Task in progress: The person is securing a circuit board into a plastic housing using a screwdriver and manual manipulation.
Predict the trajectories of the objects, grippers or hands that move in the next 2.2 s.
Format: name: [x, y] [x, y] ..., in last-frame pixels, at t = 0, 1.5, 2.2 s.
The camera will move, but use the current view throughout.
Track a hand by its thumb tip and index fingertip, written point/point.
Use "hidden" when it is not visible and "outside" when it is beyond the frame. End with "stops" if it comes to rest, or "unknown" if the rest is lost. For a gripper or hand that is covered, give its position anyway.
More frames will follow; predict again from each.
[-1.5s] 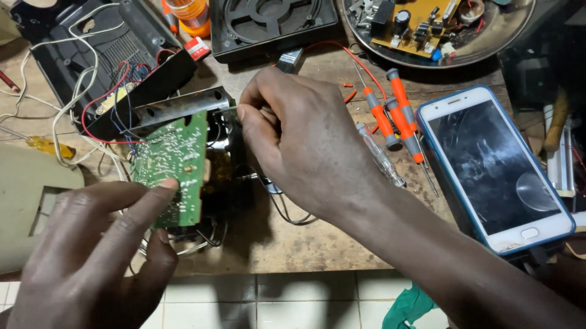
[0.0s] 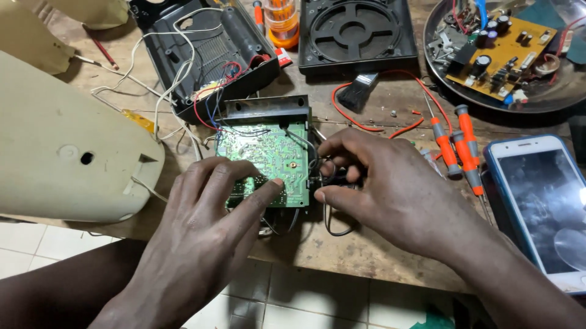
thin black cable: [327, 215] [307, 213] [297, 218]
left hand: [253, 214]/[276, 185] [233, 222]/[269, 186] [256, 214]/[262, 180]
right hand: [318, 196]/[317, 162] [334, 190]/[335, 182] [327, 185]/[314, 144]

